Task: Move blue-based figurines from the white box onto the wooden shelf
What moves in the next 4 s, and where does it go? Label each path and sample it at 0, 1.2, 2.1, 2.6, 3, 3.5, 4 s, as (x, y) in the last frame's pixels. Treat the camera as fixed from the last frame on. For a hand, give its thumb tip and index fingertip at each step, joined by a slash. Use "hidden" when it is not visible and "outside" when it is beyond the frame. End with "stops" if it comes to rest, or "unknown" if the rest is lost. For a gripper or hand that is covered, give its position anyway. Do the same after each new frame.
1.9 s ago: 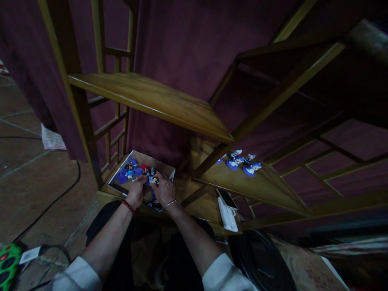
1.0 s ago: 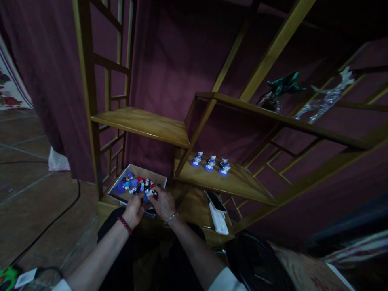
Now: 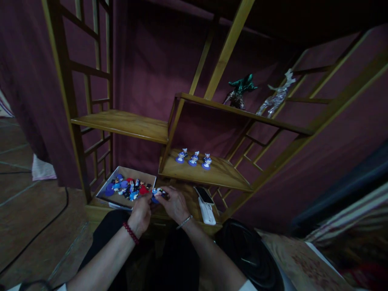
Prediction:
figurine with light-blue base: (158, 195) (181, 185) (194, 176) (204, 171) (204, 170) (203, 167) (197, 167)
left hand: (153, 195)/(156, 193) (180, 192)/(181, 186) (195, 181)/(195, 175) (204, 175)/(207, 170) (205, 175)/(208, 171) (205, 173)/(207, 168) (199, 174)/(200, 171)
right hand: (158, 196)/(157, 190) (182, 186)/(181, 180) (194, 177)/(193, 170) (203, 171)/(202, 165) (203, 171)/(202, 166) (201, 167)/(200, 163) (198, 168)/(197, 166)

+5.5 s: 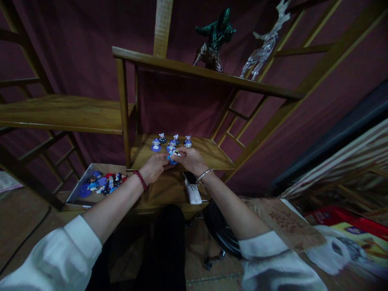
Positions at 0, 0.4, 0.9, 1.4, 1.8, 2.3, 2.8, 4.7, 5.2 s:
figurine with light-blue base: (174, 157) (173, 156) (173, 156) (173, 157) (175, 155) (183, 155) (190, 157) (208, 145) (206, 142)
left hand: (174, 161)/(175, 157) (170, 162)/(171, 156) (170, 163)/(170, 155) (170, 163)/(171, 156) (172, 160)/(173, 153) (182, 160)/(181, 153) (190, 164)/(190, 156) (213, 157)/(215, 154) (212, 152)/(214, 150)
right hand: (172, 157)/(173, 155) (172, 156)/(174, 157) (171, 157)/(171, 156) (172, 158)/(170, 152) (177, 161)/(177, 152) (183, 163)/(184, 153) (191, 165)/(192, 155) (205, 151)/(206, 147) (203, 147)/(202, 143)

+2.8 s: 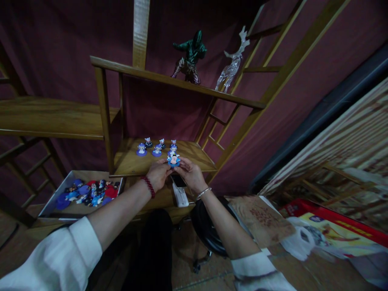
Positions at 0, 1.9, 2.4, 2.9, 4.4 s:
figurine with light-blue base: (174, 160) (192, 148) (191, 145) (188, 144) (188, 144)
left hand: (173, 166)/(174, 159) (195, 159)/(198, 156) (195, 154)/(197, 153) (194, 154)/(195, 152) (194, 158)/(195, 152)
right hand: (175, 168)/(176, 158) (189, 154)/(190, 150) (188, 150)/(187, 146) stops

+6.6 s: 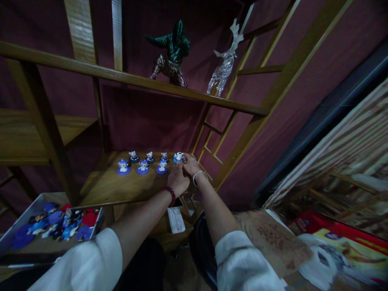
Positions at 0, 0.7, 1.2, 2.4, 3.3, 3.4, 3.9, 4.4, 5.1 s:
left hand: (186, 176)/(186, 166) (182, 178)/(186, 171) (178, 185)/(185, 181) (139, 218)/(150, 215) unknown
right hand: (178, 163)/(179, 155) (182, 165)/(186, 157) (183, 176)/(182, 171) (143, 217)/(138, 210) (83, 254)/(74, 242) (78, 254)/(69, 244) (58, 256)/(49, 250) (57, 254)/(53, 249) (63, 245)/(61, 241)

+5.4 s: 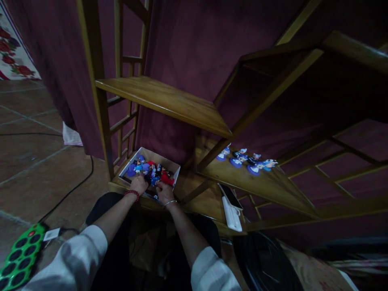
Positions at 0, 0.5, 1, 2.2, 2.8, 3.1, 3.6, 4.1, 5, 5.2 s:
left hand: (144, 181)/(145, 178) (147, 180)/(147, 177) (145, 179)/(147, 176) (147, 179)/(148, 178) (146, 179)/(149, 179) (146, 180)/(149, 179) (150, 182)/(152, 181) (153, 186)/(157, 183) (152, 189)/(157, 191) (152, 188)/(157, 190)
right hand: (158, 188)/(154, 184) (158, 187)/(155, 180) (158, 185)/(155, 180) (160, 194)/(157, 188) (162, 190)/(160, 190) (161, 197)/(158, 192) (163, 198)/(156, 192) (163, 198)/(158, 191) (163, 186)/(161, 186) (162, 185)/(159, 184)

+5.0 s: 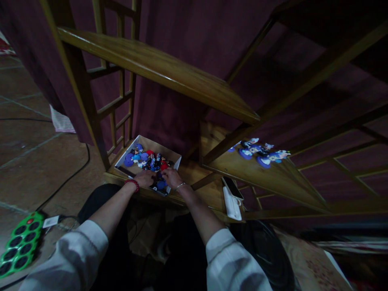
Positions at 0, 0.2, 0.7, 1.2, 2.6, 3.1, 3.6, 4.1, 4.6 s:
right hand: (163, 176)/(161, 177) (163, 176)/(159, 175) (162, 175)/(159, 174) (163, 175)/(160, 174) (165, 187)/(161, 178) (166, 182)/(163, 180) (163, 175)/(160, 172) (164, 176)/(162, 167) (165, 176)/(161, 165)

